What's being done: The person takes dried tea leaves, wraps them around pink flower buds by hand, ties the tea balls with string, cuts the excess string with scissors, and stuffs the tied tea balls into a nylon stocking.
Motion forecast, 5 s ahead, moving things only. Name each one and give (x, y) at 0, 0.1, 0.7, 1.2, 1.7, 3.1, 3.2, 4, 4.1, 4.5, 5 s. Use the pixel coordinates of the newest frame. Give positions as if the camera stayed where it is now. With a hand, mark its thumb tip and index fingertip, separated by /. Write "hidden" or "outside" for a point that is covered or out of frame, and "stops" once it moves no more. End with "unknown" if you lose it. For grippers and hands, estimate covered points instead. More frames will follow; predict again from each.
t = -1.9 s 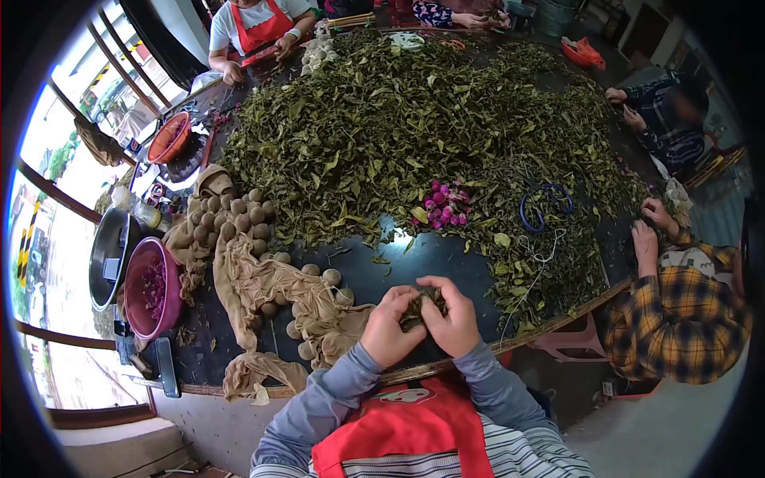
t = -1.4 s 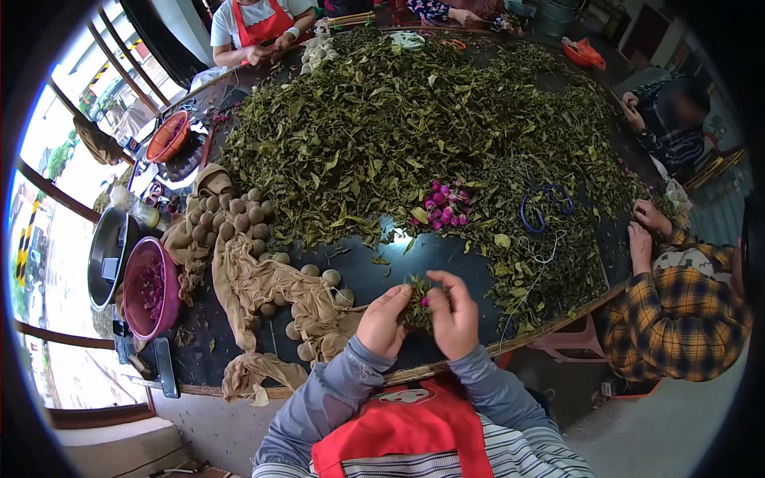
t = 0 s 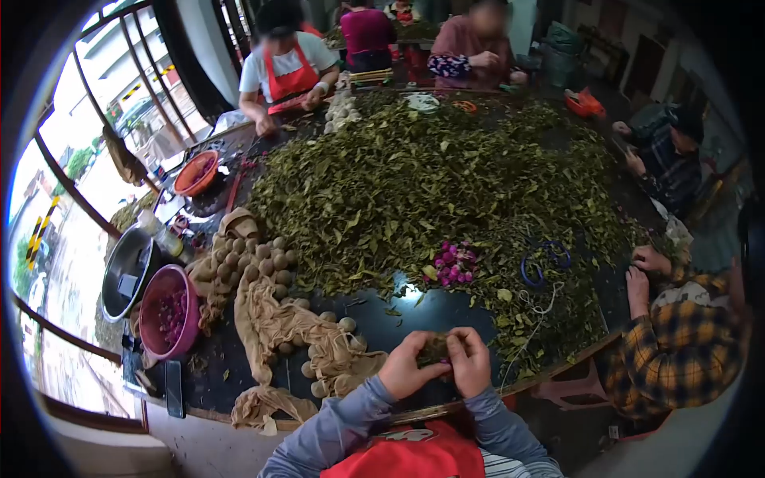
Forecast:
tea leaf ball with pink bud: (435, 351) (442, 351) (435, 349) (425, 338) (417, 342) (375, 370) hidden hidden hidden hidden hidden
beige nylon stocking holding tea balls: (305, 335) (305, 335) (305, 335) (305, 335) (305, 335) (294, 329) (295, 329) (290, 329) (289, 330) (289, 329) (286, 335)
left hand: (442, 367)/(437, 342) (446, 366)/(442, 342) (441, 349)/(437, 340) (425, 338)/(424, 329) (414, 338)/(408, 313) (360, 373)/(359, 367) (362, 376)/(360, 371) (375, 374)/(374, 365) (378, 377)/(375, 368) (379, 361)/(372, 339) (370, 363)/(372, 340)
right hand: (448, 342)/(447, 339) (450, 339)/(450, 337) (447, 336)/(448, 334) (459, 318)/(457, 303) (424, 353)/(421, 323) (370, 378)/(378, 359) (370, 379)/(378, 360) (378, 376)/(382, 366) (382, 380)/(384, 372) (377, 347)/(380, 340) (367, 385)/(366, 376)

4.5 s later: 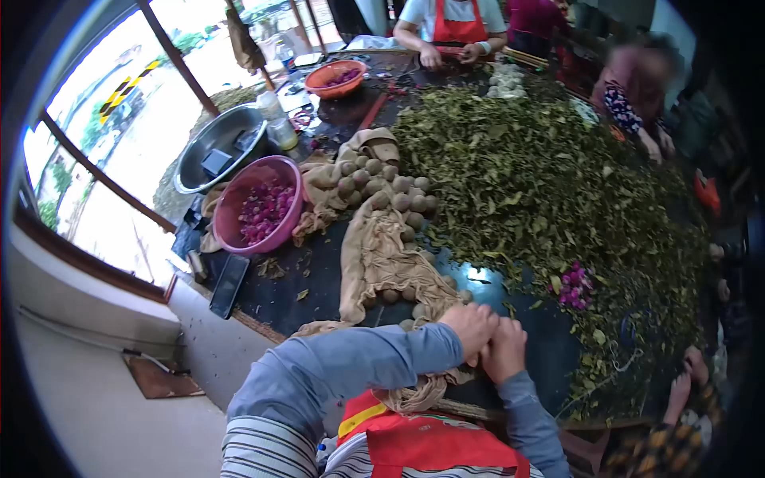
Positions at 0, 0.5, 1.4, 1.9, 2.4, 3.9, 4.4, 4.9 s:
tea leaf ball with pink bud: hidden hidden (480, 312) (494, 339) (480, 341) (457, 339) (461, 332) (488, 325)
beige nylon stocking holding tea balls: (400, 277) (408, 289) (402, 283) (420, 290) (418, 289) (415, 291) (416, 291) (423, 289)
left hand: (478, 348)/(482, 324) (477, 349)/(493, 329) (450, 309)/(469, 262) (462, 335)/(503, 304) (466, 343)/(500, 318) (447, 357)/(424, 367) (461, 363)/(445, 367) (457, 345)/(470, 333)
right hand: (484, 335)/(489, 329) (472, 372)/(477, 365) (457, 358)/(457, 347) (500, 343)/(497, 338) (445, 373)/(446, 375) (453, 350)/(446, 314) (452, 345)/(448, 326) (480, 345)/(467, 347)

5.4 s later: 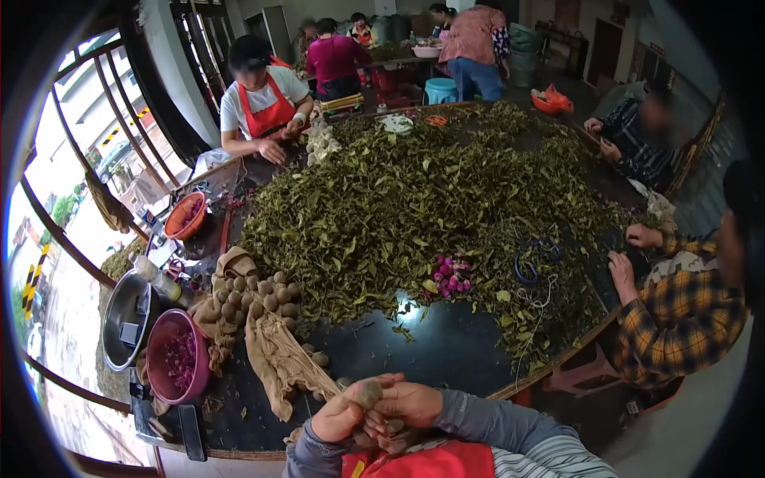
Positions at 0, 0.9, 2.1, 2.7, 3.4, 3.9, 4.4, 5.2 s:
tea leaf ball with pink bud: (366, 393) (380, 397) (405, 373) (370, 360) (383, 374) (367, 376) (364, 378) (419, 396)
beige nylon stocking holding tea balls: (293, 364) (293, 373) (318, 368) (290, 368) (296, 368) (309, 364) (303, 364) (311, 366)
piece of white string: (541, 299) (541, 299) (541, 299) (541, 299) (541, 299) (541, 299) (544, 299) (411, 359)
left hand: (363, 409)/(389, 387) (358, 396)/(364, 401) (432, 397)/(431, 395) (367, 382)/(368, 377) (375, 395)/(379, 386) (354, 390)/(361, 392) (354, 392)/(366, 396) (389, 391)/(401, 390)
right hand: (374, 411)/(369, 425) (377, 408)/(361, 387) (423, 355)/(429, 324) (405, 320)/(401, 302) (370, 380)/(364, 368) (437, 340)/(436, 335) (550, 299)/(552, 296) (425, 377)/(422, 376)

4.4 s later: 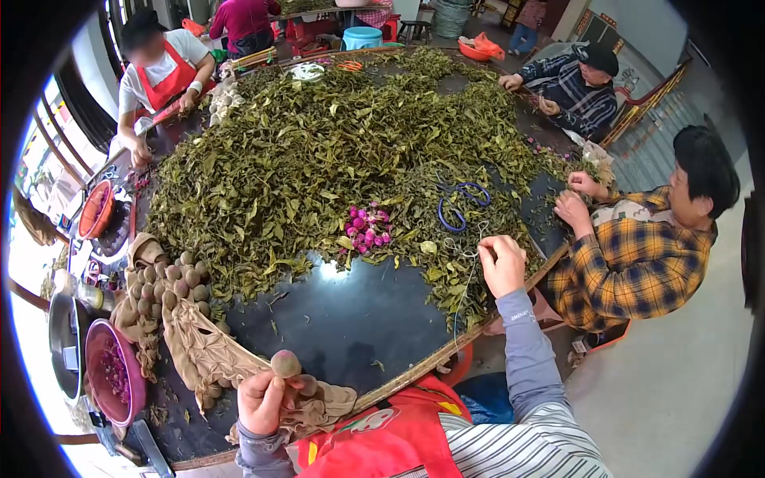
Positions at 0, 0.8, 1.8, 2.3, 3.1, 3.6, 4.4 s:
tea leaf ball with pink bud: (285, 363) (345, 380) (320, 350) (342, 383) (335, 397) (324, 379) (311, 370)
piece of white string: (476, 249) (329, 336) (361, 328) (325, 371) (321, 387) (320, 376) (329, 351)
left hand: (278, 381)/(292, 383) (312, 378)/(324, 374) (311, 363)/(323, 367) (308, 385)/(309, 388) (298, 396)/(301, 396) (319, 386)/(320, 390) (296, 377)/(302, 369)
right hand: (483, 249)/(485, 246) (349, 355)/(346, 353) (397, 286)/(381, 269) (343, 378)/(332, 374) (330, 385)/(323, 381) (316, 362)/(296, 349) (334, 352)/(331, 354)

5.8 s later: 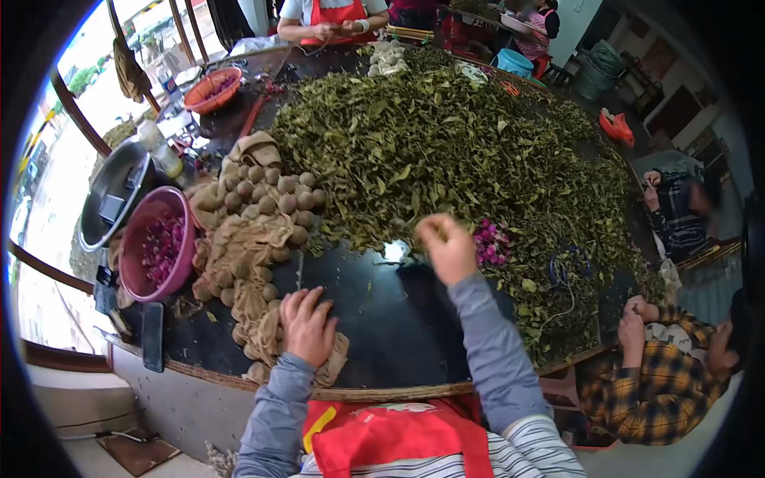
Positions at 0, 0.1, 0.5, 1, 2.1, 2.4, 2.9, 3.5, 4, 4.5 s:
small bunch of tea leaf sprigs: (421, 243) (406, 281) (396, 317) (383, 322) (385, 345) (409, 338) (420, 331) (375, 331) (385, 334) (390, 342)
left hand: (335, 322)/(331, 306) (335, 319)/(331, 303) (328, 337)/(327, 322) (367, 360)/(367, 353) (381, 341)/(387, 341) (401, 348)/(405, 365) (421, 344)/(424, 355) (374, 340)/(379, 341) (379, 340)/(383, 339) (389, 352)/(393, 341)
right hand: (424, 234)/(425, 229) (411, 272)/(409, 267) (450, 317)/(450, 299) (388, 330)/(394, 323) (423, 346)/(423, 342) (414, 354)/(417, 347) (428, 345)/(430, 341) (411, 214)/(426, 190) (495, 157)/(539, 147) (478, 157)/(500, 148)

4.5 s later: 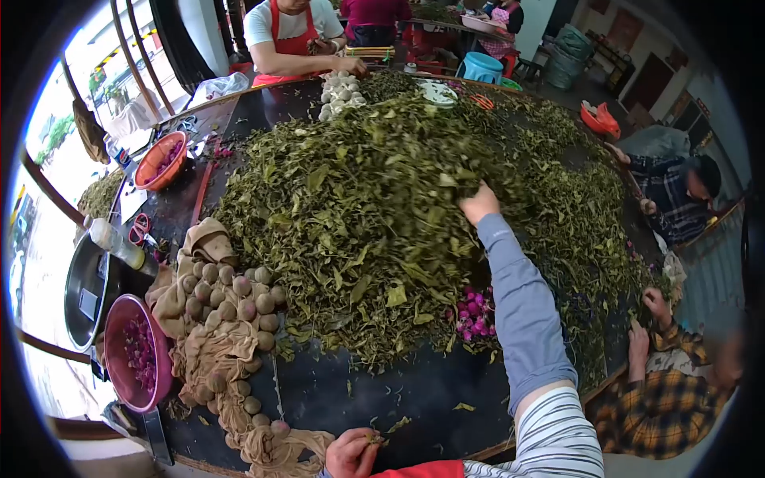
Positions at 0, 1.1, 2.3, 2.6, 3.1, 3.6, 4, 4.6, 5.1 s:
small bunch of tea leaf sprigs: (378, 439) (388, 434) (348, 432) (357, 451) (394, 449) (362, 434) (336, 422) (357, 430) (388, 437)
heap of loose tea leaves: (377, 221) (365, 225) (359, 218) stops
left hand: (377, 450)/(379, 440) (381, 446)/(382, 443) (352, 446)/(357, 442) (358, 465)/(364, 462) (389, 467)/(390, 464) (360, 448)/(365, 442) (334, 433)/(341, 429) (351, 441)/(361, 439) (377, 442)/(380, 433)
right hand: (456, 201)/(480, 184) (437, 200)/(455, 183) (402, 410)/(398, 402) (429, 421)/(431, 415) (411, 445)/(413, 439) (382, 400)/(382, 397) (350, 437)/(347, 431) (419, 417)/(407, 410) (401, 404)/(406, 401)

